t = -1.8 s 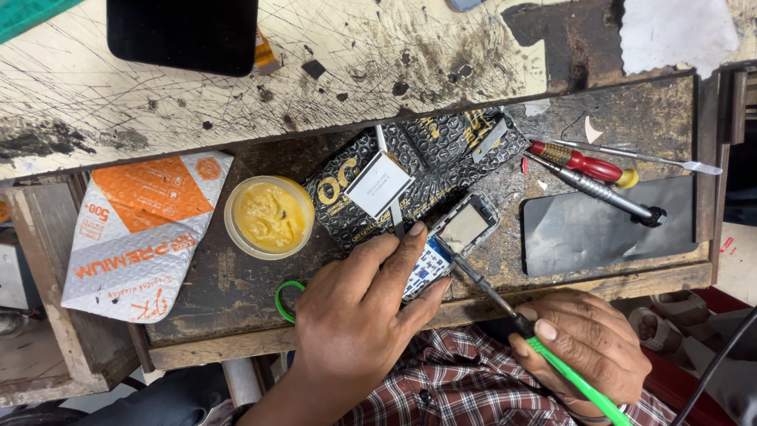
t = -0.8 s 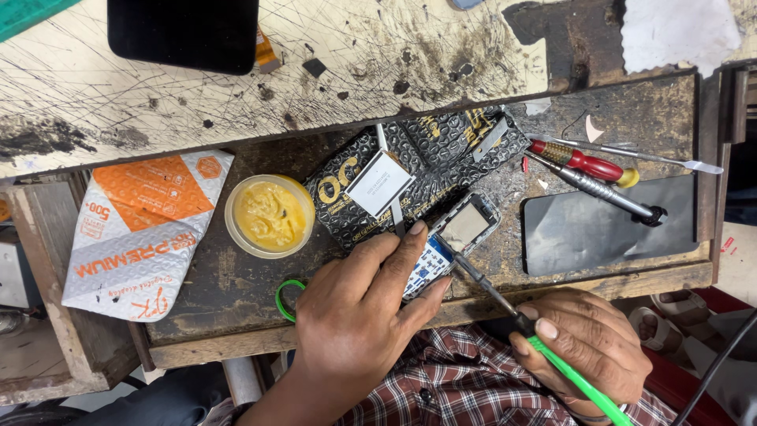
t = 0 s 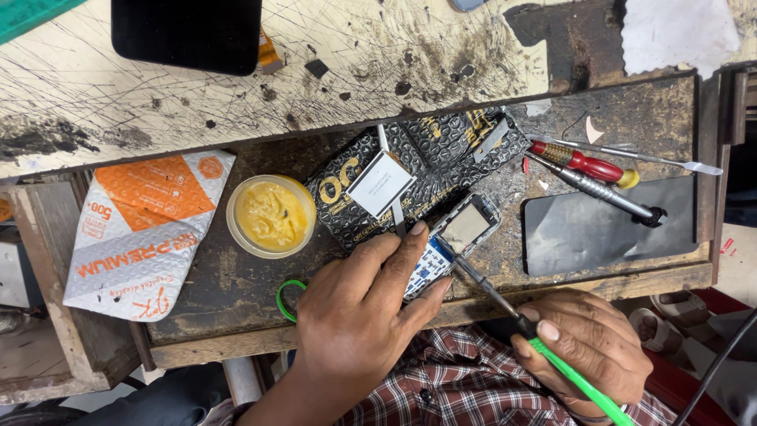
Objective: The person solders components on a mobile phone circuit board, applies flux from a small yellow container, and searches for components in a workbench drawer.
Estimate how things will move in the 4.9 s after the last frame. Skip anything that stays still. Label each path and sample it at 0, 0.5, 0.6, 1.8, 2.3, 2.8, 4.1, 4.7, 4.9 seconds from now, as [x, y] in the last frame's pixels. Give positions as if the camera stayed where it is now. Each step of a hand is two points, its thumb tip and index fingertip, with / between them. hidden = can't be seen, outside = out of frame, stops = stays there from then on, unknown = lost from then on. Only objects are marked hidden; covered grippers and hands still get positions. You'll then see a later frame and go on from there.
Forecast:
green-handled soldering iron: [533, 340] [536, 340] [544, 343] [512, 249] [579, 333] [558, 336] [676, 317] [586, 341] [567, 344]
left hand: [447, 291]/[419, 230] [444, 292]/[416, 229] [442, 292]/[412, 230] [397, 299]/[394, 260] [445, 287]/[418, 226] [454, 283]/[424, 224] [442, 303]/[413, 233] [450, 293]/[423, 232] [453, 286]/[425, 226]
right hand: [513, 340]/[541, 320] [516, 341]/[545, 323] [529, 345]/[559, 326] [504, 271]/[522, 244] [569, 325]/[603, 311] [539, 331]/[570, 312] [667, 294]/[657, 305] [574, 341]/[616, 323] [558, 338]/[593, 323]

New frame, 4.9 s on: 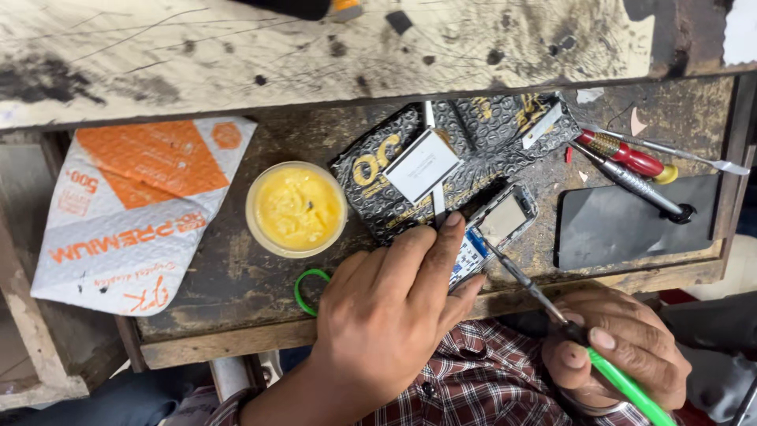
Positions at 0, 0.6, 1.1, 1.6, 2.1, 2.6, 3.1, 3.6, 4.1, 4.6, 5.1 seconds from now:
green-handled soldering iron: [588, 348] [570, 342] [557, 338] [556, 335] [555, 332] [556, 331] [558, 332] [556, 331] stops
right hand: [579, 341]/[616, 326] [539, 341]/[581, 327] [530, 339]/[563, 323] [530, 344]/[562, 323] [528, 340]/[560, 321] [529, 338]/[562, 321] [529, 340]/[563, 320] [529, 337]/[562, 318] stops

